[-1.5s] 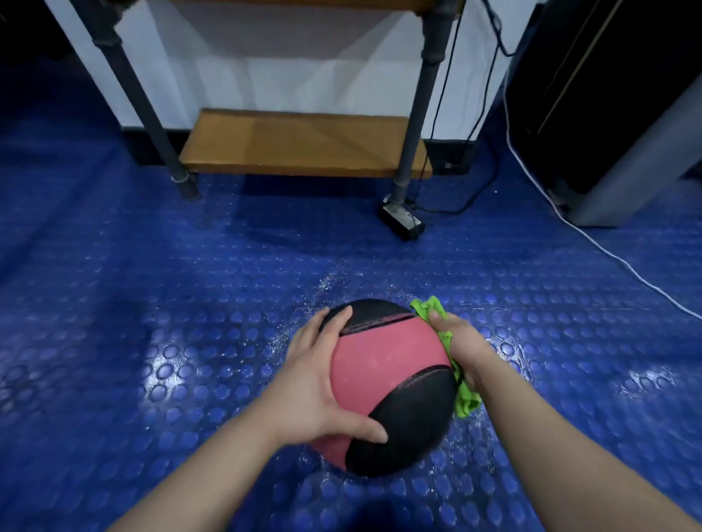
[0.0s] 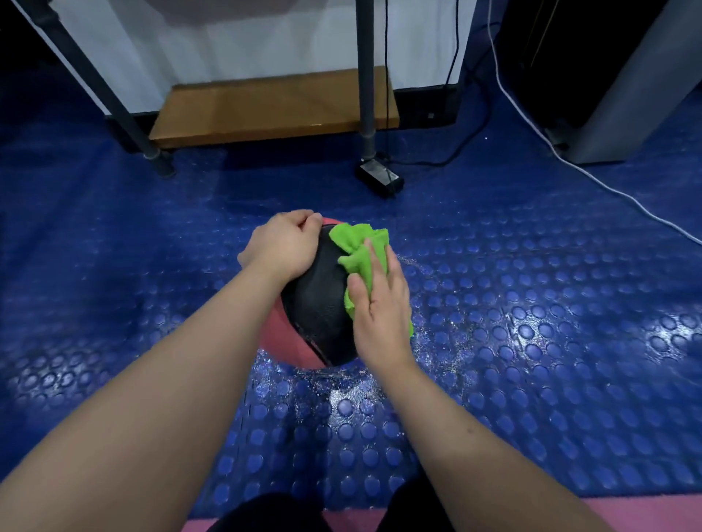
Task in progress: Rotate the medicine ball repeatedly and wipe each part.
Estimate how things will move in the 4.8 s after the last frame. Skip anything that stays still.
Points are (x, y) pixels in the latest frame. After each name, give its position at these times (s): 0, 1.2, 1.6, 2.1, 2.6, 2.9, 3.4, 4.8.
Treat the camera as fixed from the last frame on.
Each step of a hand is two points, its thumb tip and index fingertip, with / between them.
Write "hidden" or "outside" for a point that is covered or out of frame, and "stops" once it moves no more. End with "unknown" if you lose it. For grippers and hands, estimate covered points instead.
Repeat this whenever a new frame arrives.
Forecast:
pink and black medicine ball: (327, 293) (320, 285) (305, 291) (320, 286) (341, 307) (333, 330) (317, 325) (278, 302)
green towel: (365, 258) (366, 335) (459, 322) (452, 331) (461, 326) (465, 327) (452, 333) (408, 325)
left hand: (316, 212)/(314, 211) (334, 208)/(289, 209) (312, 215)/(275, 218) (312, 223)/(272, 228) (343, 304)/(265, 260) (297, 357)/(274, 271) (293, 306)/(265, 262) (254, 289)/(216, 320)
right hand: (355, 276)/(367, 237) (381, 366)/(362, 331) (475, 305)/(463, 303) (465, 312)/(456, 311) (473, 303)/(461, 301) (478, 305)/(466, 306) (463, 310)/(452, 309) (424, 304)/(413, 305)

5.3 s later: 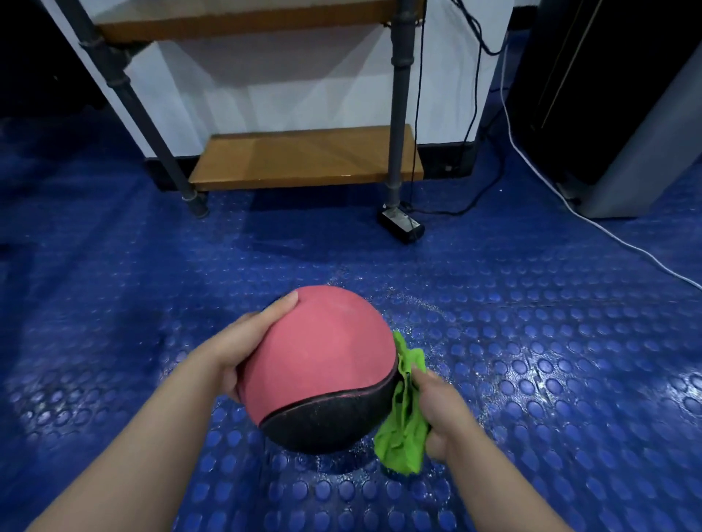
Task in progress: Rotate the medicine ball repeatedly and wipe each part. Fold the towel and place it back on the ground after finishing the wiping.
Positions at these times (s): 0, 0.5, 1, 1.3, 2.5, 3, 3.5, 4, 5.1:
pink and black medicine ball: (318, 369) (393, 358) (352, 374) (357, 389) (384, 363) (383, 367) (377, 376) (376, 369) (374, 365)
green towel: (404, 408) (472, 368) (432, 363) (445, 378) (413, 280) (382, 288) (407, 305) (380, 297) (378, 294)
left hand: (303, 294)/(291, 322) (363, 326)/(338, 307) (336, 354)/(277, 314) (328, 401)/(286, 326) (416, 403)/(332, 297) (384, 422)/(334, 297) (409, 425)/(313, 311) (398, 409)/(315, 306) (412, 389)/(308, 314)
right hand: (408, 365)/(392, 373) (475, 343)/(455, 339) (434, 341)/(417, 341) (446, 349)/(426, 349) (418, 306)/(418, 275) (380, 280)/(382, 289) (407, 305)/(421, 300) (381, 285)/(381, 290) (378, 284)/(383, 300)

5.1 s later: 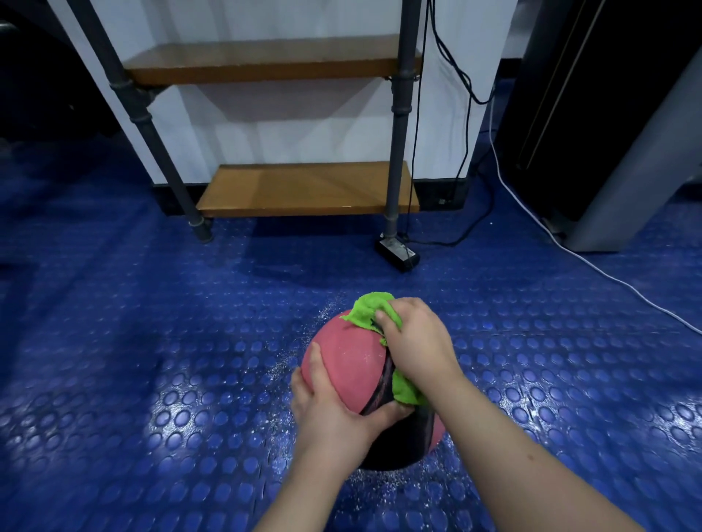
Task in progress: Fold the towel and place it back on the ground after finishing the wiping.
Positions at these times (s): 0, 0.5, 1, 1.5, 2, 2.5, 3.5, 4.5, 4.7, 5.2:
pink and black medicine ball: (374, 389) (367, 396) (363, 390) (359, 384) (358, 385) (360, 393) (358, 386) (361, 389) (359, 394) (357, 396)
green towel: (377, 320) (361, 338) (400, 352) (380, 365) (380, 398) (341, 359) (389, 363) (400, 371) (424, 386) (439, 411)
left hand: (410, 413)/(310, 339) (391, 452)/(318, 319) (372, 442)/(302, 322) (372, 423)/(298, 314) (366, 429)/(299, 316) (374, 449)/(304, 327) (362, 375)/(296, 346) (394, 419)/(345, 305) (392, 435)/(347, 312) (350, 454)/(363, 323)
right hand: (378, 310)/(382, 326) (362, 335)/(355, 330) (401, 337)/(394, 323) (384, 383)/(382, 349) (396, 419)/(380, 385) (354, 382)/(345, 348) (395, 374)/(386, 353) (396, 387)/(394, 350) (424, 375)/(426, 351) (443, 367)/(436, 386)

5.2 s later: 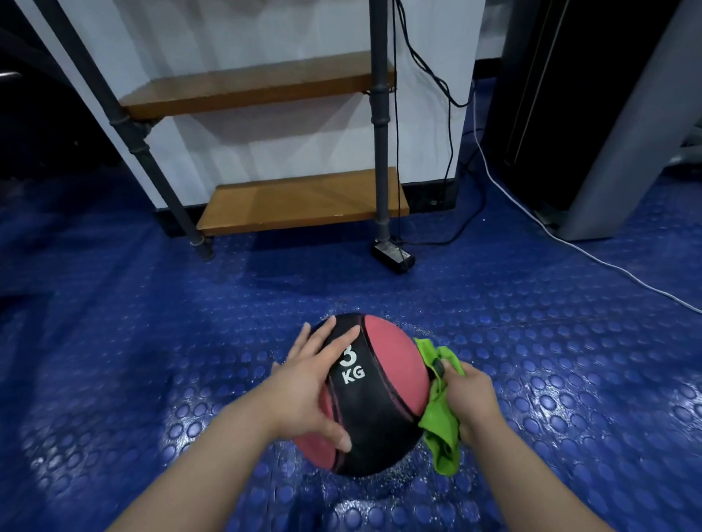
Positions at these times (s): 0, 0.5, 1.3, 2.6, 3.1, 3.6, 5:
pink and black medicine ball: (356, 395) (353, 397) (353, 397) (352, 397) (351, 398) (349, 394) (350, 368)
green towel: (439, 405) (380, 333) (421, 382) (417, 364) (407, 347) (338, 299) (424, 418)
left hand: (350, 449)/(356, 324) (394, 439)/(350, 322) (402, 429)/(345, 318) (403, 423)/(335, 321) (408, 417)/(333, 327) (392, 436)/(310, 333) (348, 320)/(319, 306)
right hand: (440, 362)/(434, 380) (382, 333)/(377, 320) (426, 357)/(416, 373) (415, 339)/(405, 355) (407, 328)/(397, 328) (327, 290)/(320, 281) (426, 381)/(421, 381)

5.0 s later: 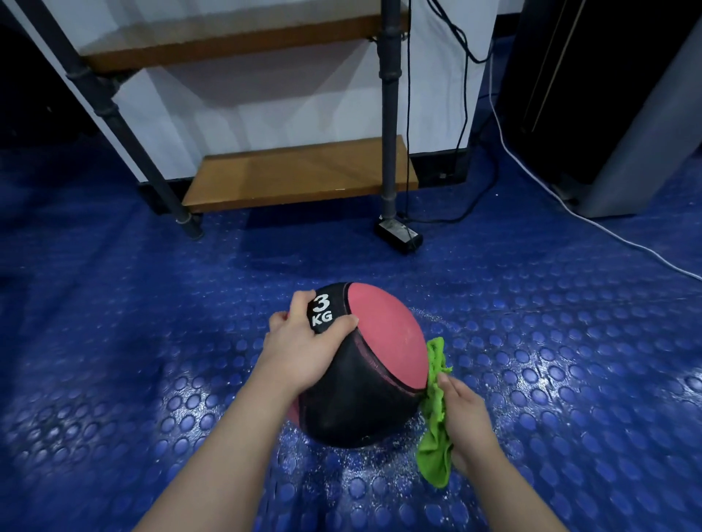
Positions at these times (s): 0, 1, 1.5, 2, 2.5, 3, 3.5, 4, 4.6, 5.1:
pink and black medicine ball: (355, 364) (328, 391) (384, 381) (360, 386) (373, 381) (379, 381) (378, 382) (375, 387) (356, 390) (358, 395)
green towel: (434, 412) (407, 381) (466, 361) (440, 360) (347, 344) (385, 384) (385, 400) (407, 408) (475, 392) (429, 367)
left hand: (354, 310)/(319, 293) (269, 324)/(280, 326) (311, 327)/(322, 321) (280, 330)/(283, 321) (312, 335)/(316, 304) (331, 315)/(327, 298) (331, 318)/(325, 301) (314, 329)/(314, 309) (276, 351)/(278, 328) (285, 359)/(286, 337)
right hand: (438, 374)/(431, 372) (411, 351)/(394, 360) (471, 326)/(455, 344) (451, 319)/(444, 352) (351, 367)/(344, 335) (402, 399)/(385, 369) (400, 430)/(375, 402) (419, 434)/(402, 402) (482, 360)/(471, 347) (429, 344)/(421, 325)

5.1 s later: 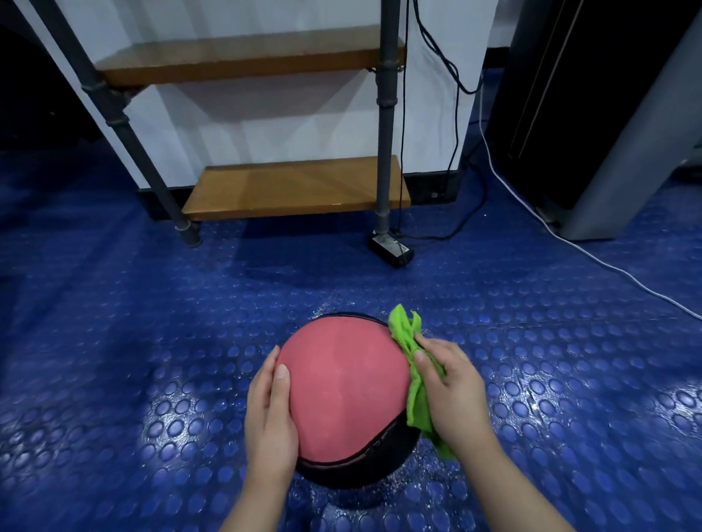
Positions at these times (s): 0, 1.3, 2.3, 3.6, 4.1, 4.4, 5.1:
pink and black medicine ball: (348, 400) (357, 398) (375, 389) (378, 392) stops
green towel: (416, 375) (436, 380) (452, 379) (464, 379) (476, 379) (484, 383) (442, 365)
left hand: (279, 364)/(280, 343) (305, 370)/(286, 344) (325, 355)/(308, 340) (344, 358)/(307, 326) (338, 356)/(304, 323) (329, 347)/(305, 323) (391, 336)/(402, 328)
right hand: (416, 353)/(409, 335) (436, 342)/(427, 341) (451, 341)/(437, 356) (472, 341)/(454, 353) (485, 342)/(466, 348) (489, 342)/(477, 341) (502, 347)/(487, 345)

